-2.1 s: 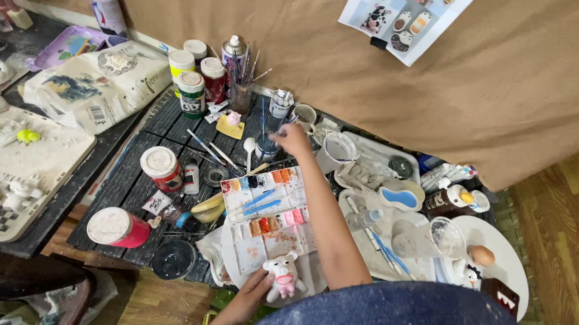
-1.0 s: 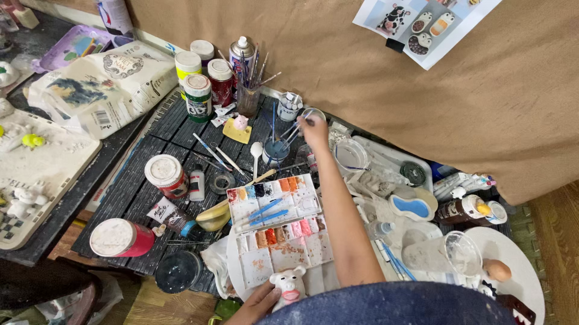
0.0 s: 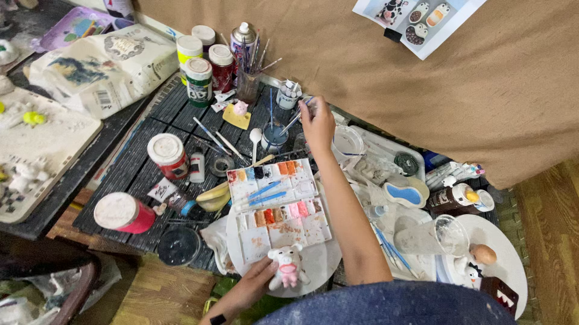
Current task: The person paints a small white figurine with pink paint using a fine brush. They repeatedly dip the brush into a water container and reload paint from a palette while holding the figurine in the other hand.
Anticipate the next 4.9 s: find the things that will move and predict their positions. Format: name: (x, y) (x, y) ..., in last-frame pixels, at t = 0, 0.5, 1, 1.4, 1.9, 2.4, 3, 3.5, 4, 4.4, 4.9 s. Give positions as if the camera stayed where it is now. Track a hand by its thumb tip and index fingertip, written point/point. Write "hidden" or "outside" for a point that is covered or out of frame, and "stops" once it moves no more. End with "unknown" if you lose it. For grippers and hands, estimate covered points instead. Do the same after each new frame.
fine blue paintbrush: (306, 104) (220, 209) (214, 216) (212, 211) (257, 174) (375, 227) (333, 231) (370, 228) (382, 271) (365, 279) (346, 289)
left hand: (274, 264)/(287, 258) (276, 264)/(287, 256) (273, 263)/(283, 254) (273, 263)/(283, 254) (270, 265)/(279, 256) (267, 267)/(276, 257) (268, 269)/(275, 258) (272, 269)/(281, 260) (271, 271)/(281, 258) (287, 284)/(288, 256) (297, 294)/(293, 261)
right hand: (302, 101)/(310, 105) (217, 210)/(221, 202) (210, 223)/(217, 212) (207, 214)/(213, 206) (273, 177)/(263, 181) (368, 255)/(366, 246) (342, 222)/(339, 216) (366, 231)/(368, 224) (372, 261)/(368, 253) (391, 300)/(387, 290) (333, 292)/(334, 283)

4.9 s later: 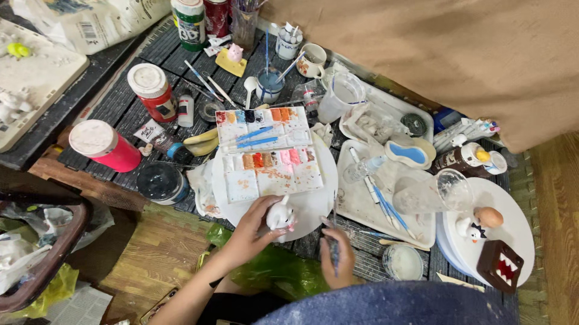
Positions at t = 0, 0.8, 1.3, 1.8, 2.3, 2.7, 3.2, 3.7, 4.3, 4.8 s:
white and pink cow figurine: (280, 217) (258, 219) (257, 220) (256, 220) (256, 220) (256, 220) (256, 220) (257, 224) (266, 222) (279, 227)
fine blue paintbrush: (336, 237) (322, 239) (322, 237) (319, 238) (319, 241) (318, 243) (320, 249) (294, 233) (300, 229) (331, 242)
left hand: (283, 232)/(280, 198) (260, 233)/(257, 195) (237, 226)/(243, 206) (185, 219)/(188, 208) (197, 235)/(199, 226) (204, 237)/(205, 229) (225, 239)/(232, 221) (243, 230)/(258, 206) (256, 230)/(272, 205) (247, 232)/(253, 215)
right hand: (323, 239)/(324, 229) (311, 239)/(313, 234) (312, 237)/(313, 233) (310, 236)/(311, 233) (311, 240)/(310, 236) (312, 243)/(310, 238) (302, 246)/(309, 241) (283, 237)/(288, 231) (292, 237)/(295, 232) (321, 236)/(323, 232)

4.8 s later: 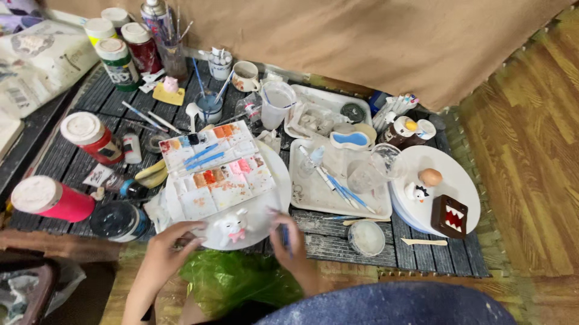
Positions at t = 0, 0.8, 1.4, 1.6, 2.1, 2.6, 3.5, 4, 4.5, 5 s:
fine blue paintbrush: (283, 230) (322, 226) (321, 242) (293, 240) (278, 244) (277, 245) (268, 247) (278, 245) (271, 254) (275, 250)
blue sculpting tool with white tips: (204, 161) (204, 158) (211, 201) (221, 222) (217, 238) (215, 240) (220, 237) stops
left hand: (200, 243)/(202, 225) (197, 168)/(199, 159) (213, 208)/(207, 198) (219, 235)/(211, 223) (219, 246)/(209, 233) (216, 248)/(207, 236) (219, 250)/(212, 239) (216, 251)/(212, 243) (215, 253)/(214, 242) (212, 256)/(211, 246)
right hand: (273, 227)/(273, 223) (326, 232)/(314, 223) (315, 238)/(317, 234) (291, 243)/(295, 237) (273, 243)/(277, 242) (271, 244)/(276, 242) (263, 247)/(268, 246) (273, 244)/(276, 242) (265, 252)/(268, 250) (272, 249)/(275, 247)

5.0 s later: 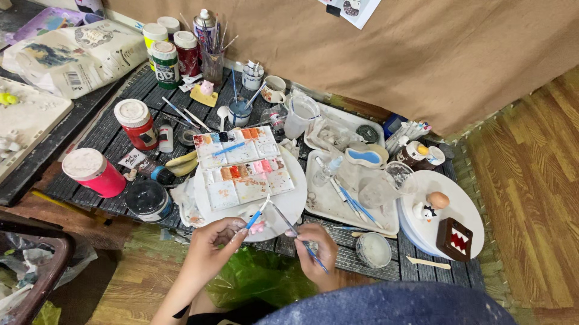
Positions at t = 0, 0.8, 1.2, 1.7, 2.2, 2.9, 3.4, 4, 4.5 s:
fine blue paintbrush: (300, 238) (302, 236) (303, 237) (303, 234) (301, 231) (297, 236) (300, 231) (313, 214) (314, 214)
blue sculpting tool with white tips: (253, 219) (253, 223) (248, 227) (239, 238) (241, 235) (241, 234) (240, 235) (241, 154) (240, 152)
left hand: (244, 235)/(244, 226) (242, 238)/(242, 230) (240, 236)/(245, 233) (237, 232)/(248, 233) (239, 231)/(248, 233) (238, 228)/(249, 236) (237, 229)/(249, 234) (240, 159)/(239, 157) (223, 201)/(219, 188)
right hand: (298, 238)/(302, 235) (300, 238)/(301, 236) (306, 240)/(299, 238) (306, 240)/(306, 235) (303, 237)/(305, 232) (294, 238)/(298, 234) (299, 234)/(302, 230) (311, 216)/(311, 212) (313, 215)/(312, 208)

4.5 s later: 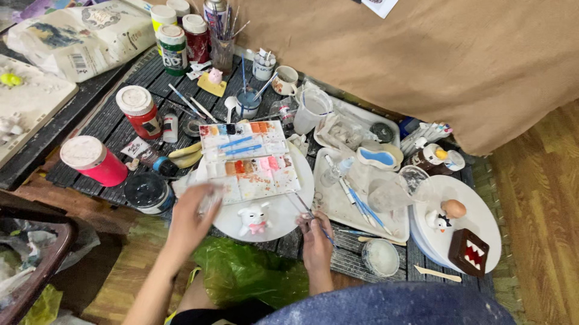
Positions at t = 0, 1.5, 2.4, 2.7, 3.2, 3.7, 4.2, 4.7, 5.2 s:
fine blue paintbrush: (315, 219) (306, 221) (297, 233) (258, 240) (260, 241) (301, 232) (245, 228) (232, 225) (227, 227)
left hand: (219, 203)/(217, 189) (219, 230)/(216, 217) (219, 229)/(211, 228) (220, 234)/(208, 235) (220, 244)/(215, 235) (185, 223)/(179, 211) (191, 215)/(193, 203) (186, 218)/(179, 194) (180, 220)/(179, 194)
right hand: (314, 221)/(314, 213) (305, 218)/(300, 217) (288, 225)/(280, 226) (231, 235)/(245, 232) (234, 241)/(247, 242) (275, 220)/(286, 221) (219, 216)/(231, 216) (203, 213)/(221, 212) (198, 215)/(213, 218)

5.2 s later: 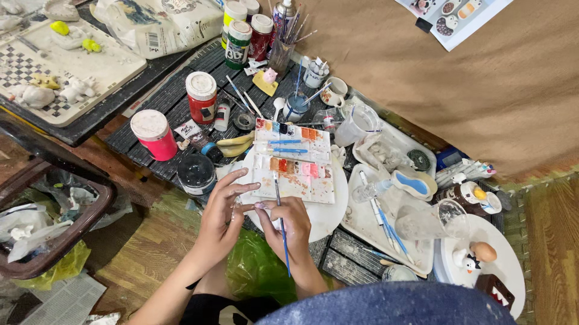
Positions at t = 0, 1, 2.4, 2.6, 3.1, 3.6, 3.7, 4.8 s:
white and pink cow figurine: (285, 220) (285, 220) (290, 222) (295, 223) (298, 216) (292, 222) (285, 219) (274, 218)
fine blue paintbrush: (282, 226) (379, 263) (329, 253) (335, 260) (376, 258) (379, 246) (375, 236) (364, 200)
left hand: (239, 210)/(247, 186) (246, 223)/(247, 216) (276, 224)/(295, 204) (286, 223)/(300, 205) (285, 207)/(299, 212) (279, 209)/(295, 214) (271, 206)/(287, 211) (255, 206)/(281, 210)
right hand: (257, 208)/(272, 214) (362, 233)/(371, 244) (308, 240)/(323, 242) (313, 242)/(329, 245) (377, 257)/(370, 241) (378, 240)/(375, 241) (372, 229)/(370, 231) (362, 195)/(360, 195)

